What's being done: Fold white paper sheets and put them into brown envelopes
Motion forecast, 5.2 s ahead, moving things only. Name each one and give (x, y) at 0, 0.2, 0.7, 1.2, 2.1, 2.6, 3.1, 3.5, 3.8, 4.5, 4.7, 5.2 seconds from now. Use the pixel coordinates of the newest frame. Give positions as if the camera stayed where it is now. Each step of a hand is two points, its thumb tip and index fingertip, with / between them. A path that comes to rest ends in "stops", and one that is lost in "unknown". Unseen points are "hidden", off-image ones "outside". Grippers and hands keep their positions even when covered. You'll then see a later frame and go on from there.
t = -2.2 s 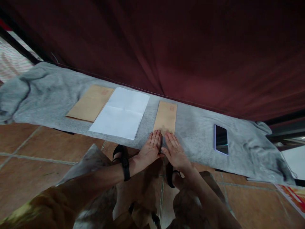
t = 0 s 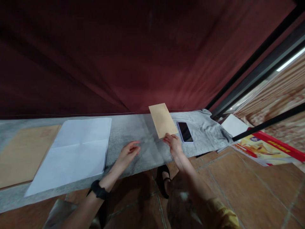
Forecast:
narrow brown envelope: (163, 120) (165, 125) (166, 129) (168, 129) stops
creased white paper sheet: (78, 148) (78, 148) (78, 148) (78, 148) (78, 148) (78, 148) (78, 148) (81, 148) (80, 149) (79, 150) (82, 149) (107, 148)
left hand: (141, 148)/(141, 144) (139, 149)/(139, 145) (137, 151)/(139, 148) (135, 151)/(138, 150) (135, 153)/(138, 151) (122, 149)/(125, 146) (69, 150)/(55, 149) (67, 155)/(57, 154) (66, 156)/(57, 152) (55, 154)/(51, 152) (61, 147)/(52, 146) (92, 141)/(93, 134)
right hand: (166, 134)/(169, 137) (167, 137)/(170, 139) (169, 142)/(171, 143) (173, 143)/(174, 143) (175, 148)/(174, 147) (167, 149)/(169, 142) (143, 150)/(142, 145) (108, 151)/(104, 146) (107, 149)/(103, 146) (99, 150)/(98, 146) (100, 149)/(99, 143) (133, 148)/(129, 141)

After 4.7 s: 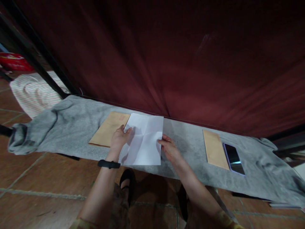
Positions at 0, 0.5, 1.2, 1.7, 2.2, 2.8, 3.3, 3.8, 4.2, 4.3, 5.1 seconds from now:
creased white paper sheet: (145, 137) (166, 143) (190, 124) (182, 143) (185, 151) (186, 152) (185, 142) (181, 140) stops
left hand: (131, 129)/(125, 127) (153, 133)/(151, 128) (164, 125)/(160, 120) (161, 143)/(168, 143) (159, 169)/(176, 163) (163, 166)/(177, 165) (170, 143)/(167, 147) (167, 137)/(165, 140) (166, 136)/(164, 138) stops
right hand: (157, 141)/(156, 136) (185, 152)/(181, 144) (204, 131)/(205, 128) (195, 148)/(192, 149) (197, 161)/(189, 155) (196, 170)/(190, 165) (194, 146)/(193, 151) (190, 142)/(191, 146) (192, 141)/(192, 143) stops

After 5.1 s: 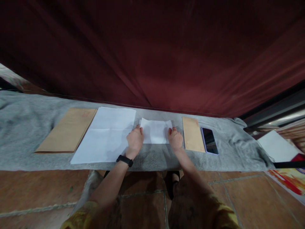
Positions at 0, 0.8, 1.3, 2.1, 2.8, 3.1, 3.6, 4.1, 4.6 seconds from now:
left hand: (141, 129)/(139, 130) (141, 129)/(139, 130) (140, 131)/(139, 129) (148, 130)/(146, 128) (151, 134)/(146, 125) (145, 135)/(146, 126) (152, 134)/(144, 125) (148, 133)/(142, 124) (162, 138)/(157, 128)
right hand: (171, 130)/(172, 132) (170, 129)/(173, 131) (170, 130)/(173, 130) (170, 130)/(173, 130) (157, 131)/(158, 124) (145, 135)/(144, 126) (156, 135)/(158, 127) (163, 136)/(167, 127) (164, 136)/(167, 128)

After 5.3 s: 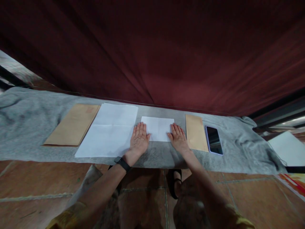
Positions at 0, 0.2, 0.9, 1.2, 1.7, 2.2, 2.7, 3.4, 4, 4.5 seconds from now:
left hand: (149, 134)/(145, 125) (147, 135)/(144, 125) (157, 145)/(161, 133) (159, 145)/(157, 133) (157, 145)/(152, 132) (152, 144)/(146, 131) (149, 139)/(146, 130) (148, 140)/(146, 131) (145, 139)/(146, 131) (142, 141)/(146, 132)
right hand: (169, 134)/(172, 126) (169, 134)/(172, 126) (154, 137)/(155, 128) (157, 139)/(158, 129) (165, 138)/(166, 128) (171, 135)/(174, 127) (149, 135)/(148, 128) (162, 123)/(163, 117) (165, 123)/(166, 119) (166, 123)/(169, 119)

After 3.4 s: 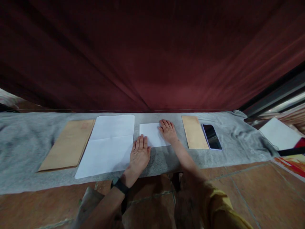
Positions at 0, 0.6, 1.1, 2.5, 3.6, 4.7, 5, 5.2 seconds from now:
creased white paper sheet: (157, 134) (157, 135) (157, 135) (159, 139) (162, 143) (161, 138) stops
left hand: (149, 147)/(146, 138) (145, 147)/(146, 138) (143, 149)/(146, 139) (163, 152)/(159, 140) (151, 144)/(149, 134) (159, 162)/(163, 153) (159, 163)/(163, 158) (158, 165)/(163, 156)
right hand: (160, 128)/(160, 122) (163, 128)/(163, 123) (164, 127)/(166, 122) (171, 135)/(170, 137) (174, 142)/(176, 142) (171, 137)/(168, 137) (152, 148)/(148, 147) (152, 143)/(147, 140)

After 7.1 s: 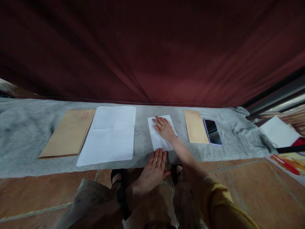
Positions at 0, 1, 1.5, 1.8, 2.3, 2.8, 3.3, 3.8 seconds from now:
left hand: (169, 171)/(166, 154) (156, 151)/(157, 143) (146, 149)/(156, 141) (145, 147)/(156, 139) (148, 145)/(156, 138) (149, 143)/(157, 138) (150, 144)/(156, 141) (153, 135)/(152, 140)
right hand: (155, 127)/(153, 120) (175, 132)/(175, 128) (178, 140)/(174, 137) (177, 144)/(169, 135) (179, 142)/(170, 138) (178, 143)/(170, 140) (175, 145)/(170, 141) (174, 134)/(174, 138)

